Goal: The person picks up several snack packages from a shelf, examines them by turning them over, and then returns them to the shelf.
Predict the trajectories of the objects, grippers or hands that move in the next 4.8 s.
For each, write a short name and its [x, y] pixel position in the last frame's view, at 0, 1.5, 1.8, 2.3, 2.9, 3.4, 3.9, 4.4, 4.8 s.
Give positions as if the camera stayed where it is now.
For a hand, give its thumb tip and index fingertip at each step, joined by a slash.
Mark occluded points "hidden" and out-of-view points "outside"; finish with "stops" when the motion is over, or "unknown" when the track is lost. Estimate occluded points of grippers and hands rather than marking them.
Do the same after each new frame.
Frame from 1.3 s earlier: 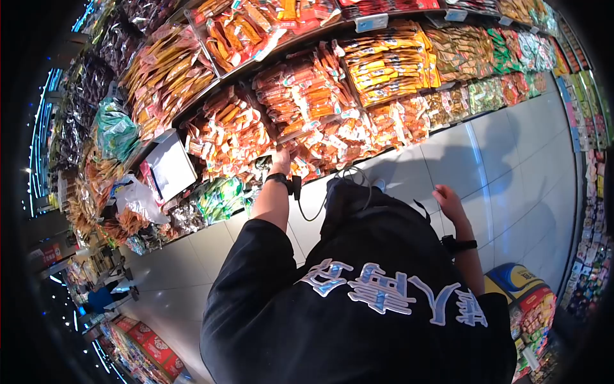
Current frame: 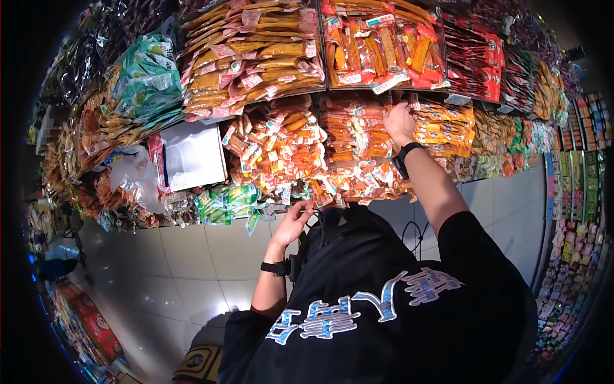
bunch of orange snack packets: hidden [353, 172] [349, 167] [395, 183] [399, 185] [442, 194] [487, 225] [464, 242] [453, 259]
left hand: [311, 210]/[311, 204] [353, 170]/[357, 155] [352, 172]/[354, 159] [339, 172]/[360, 160] [371, 156]/[408, 167] [439, 202]/[438, 187] [480, 240]/[477, 221] [465, 244]/[461, 230] [439, 265]/[445, 245]
right hand: [386, 112]/[404, 106] [361, 185]/[385, 155] [373, 178]/[375, 154] [417, 165]/[395, 154] [423, 182]/[419, 167] [452, 199]/[450, 172] [497, 224]/[496, 208] [499, 240]/[497, 228] [465, 250]/[452, 250]

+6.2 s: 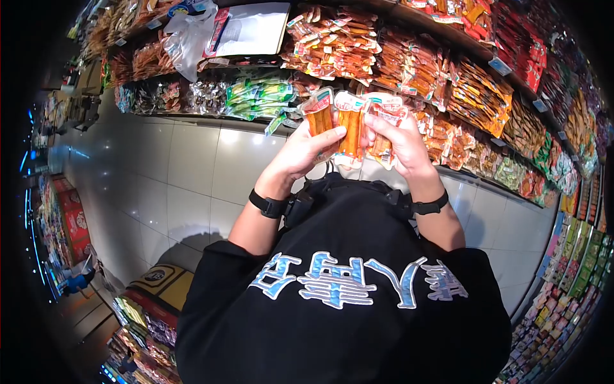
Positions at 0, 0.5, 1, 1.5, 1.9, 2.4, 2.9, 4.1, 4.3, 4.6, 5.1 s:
bunch of orange snack packets: [351, 127] [342, 118] [398, 129] [464, 157] [461, 175] [462, 187] [361, 205] [420, 117] [431, 99] [443, 96] [521, 54]
left hand: [344, 129]/[355, 117] [345, 115]/[353, 109] [389, 123]/[388, 118] [471, 159]/[469, 152] [465, 180]/[468, 172] [403, 181]/[423, 194] [346, 224]/[342, 213] [421, 117]/[420, 110] [425, 90]/[432, 105] [452, 104]/[445, 109] [448, 102]/[444, 103]
right hand: [369, 119]/[368, 110] [350, 131]/[358, 105] [427, 128]/[430, 113] [474, 177]/[479, 155] [477, 179]/[482, 166] [461, 183]/[462, 178] [381, 195]/[373, 194] [437, 111]/[436, 100] [442, 104]/[442, 90] [449, 102]/[452, 90] [519, 57]/[533, 56]

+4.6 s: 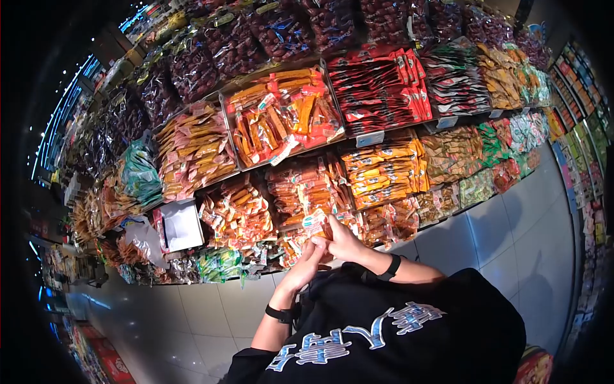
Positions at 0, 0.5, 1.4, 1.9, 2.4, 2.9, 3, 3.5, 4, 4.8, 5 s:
bunch of orange snack packets: [319, 229] [384, 98] [388, 104] stops
bunch of orange snack packets: hidden hidden hidden hidden hidden hidden hidden hidden hidden [281, 179] [251, 205]
left hand: [319, 243]/[325, 242] [308, 251]/[313, 244] [293, 260]/[300, 254] [262, 270]/[270, 264] [219, 266]/[229, 262] [208, 261]/[218, 259] [209, 261]/[218, 259] [208, 254]/[218, 252] [207, 255]/[216, 253] [205, 260]/[215, 256] [210, 257]/[220, 254]
right hand: [318, 240]/[323, 219] [381, 107]/[395, 87] [357, 178]/[356, 159] [286, 194]/[281, 177] [275, 188]/[272, 171] [277, 185]/[280, 171] [275, 188]/[282, 174] [281, 187]/[279, 173] [283, 181]/[279, 168] [273, 188]/[277, 183] [249, 208]/[245, 203]

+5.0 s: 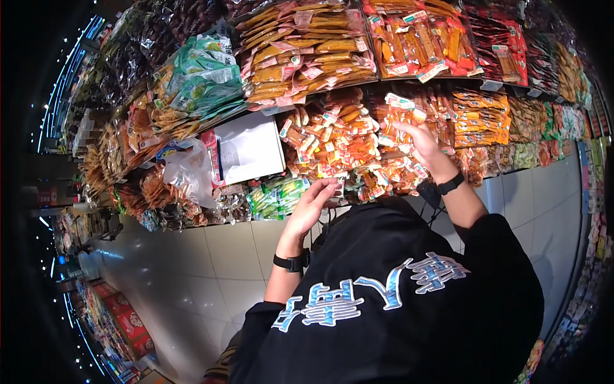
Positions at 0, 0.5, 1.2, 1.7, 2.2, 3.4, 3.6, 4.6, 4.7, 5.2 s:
bunch of orange snack packets: [400, 121] [362, 150] [397, 144] [376, 154] [364, 156] [444, 187] [476, 197] [482, 219] [473, 220] [431, 190]
left hand: [332, 185]/[337, 181] [351, 164]/[363, 155] [301, 149]/[338, 143] [338, 165]/[340, 146] [331, 156]/[342, 144] [439, 188]/[438, 179] [479, 205]/[476, 190] [482, 227]/[472, 205] [471, 224]/[461, 203] [440, 186]/[431, 168]
right hand: [398, 123]/[389, 117] [364, 153]/[358, 132] [398, 137]/[386, 132] [387, 146]/[373, 141] [386, 142]/[372, 137] [456, 200]/[459, 182] [488, 212]/[487, 193] [503, 230]/[501, 215] [494, 235]/[491, 221] [464, 189]/[455, 186]

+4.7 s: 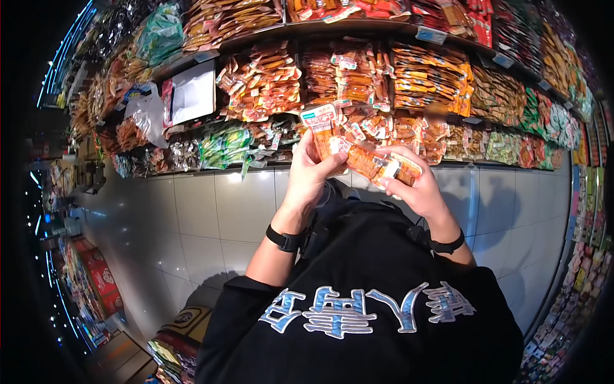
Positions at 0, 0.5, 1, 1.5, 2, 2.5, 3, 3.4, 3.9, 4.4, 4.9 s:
bunch of orange snack packets: [363, 158] [304, 114] [284, 95] [292, 86] [342, 78] [383, 74] [481, 14] [477, 21] [478, 27] stops
left hand: [346, 154]/[335, 128] [299, 102]/[296, 87] [280, 89]/[282, 76] [284, 73]/[278, 66] [336, 73]/[332, 65] [400, 84]/[391, 76] [377, 103]/[373, 98] [362, 109]/[364, 105] [353, 110]/[354, 108] [327, 120]/[332, 118] [265, 122]/[271, 120]
right hand: [386, 178]/[380, 157] [332, 108]/[326, 107] [337, 70]/[333, 66] [317, 79]/[326, 80] [371, 95]/[373, 78] [403, 95]/[402, 72] [478, 14]/[486, 7] [477, 19]/[488, 12] [450, 32]/[446, 17] [386, 72]/[379, 62] [311, 69]/[310, 45]

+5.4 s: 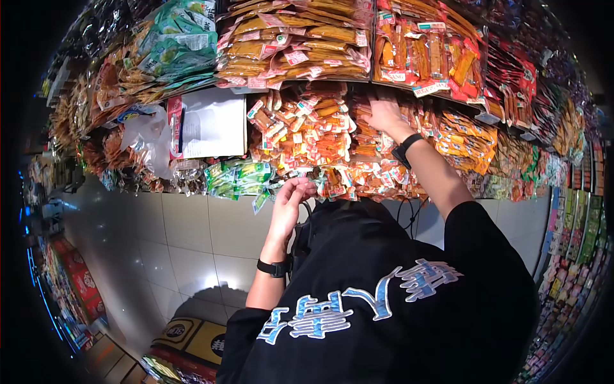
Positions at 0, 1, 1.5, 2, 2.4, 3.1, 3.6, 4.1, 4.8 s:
bunch of orange snack packets: hidden hidden [396, 134] [420, 147] [394, 166] [414, 153] [456, 167] [442, 189] [393, 248]
left hand: [303, 185]/[308, 181] [301, 171]/[308, 168] [301, 168]/[307, 164] [323, 168]/[328, 168] [377, 155]/[388, 153] [422, 158]/[420, 142] [454, 171]/[453, 155] [451, 200]/[448, 178] [408, 266]/[411, 237]
right hand: [365, 118]/[374, 95] [397, 141]/[394, 119] [394, 152]/[397, 131] [427, 140]/[426, 130] [401, 157]/[384, 136] [436, 162]/[433, 140] [481, 167]/[472, 152] [473, 197]/[465, 176] [439, 219]/[430, 200]

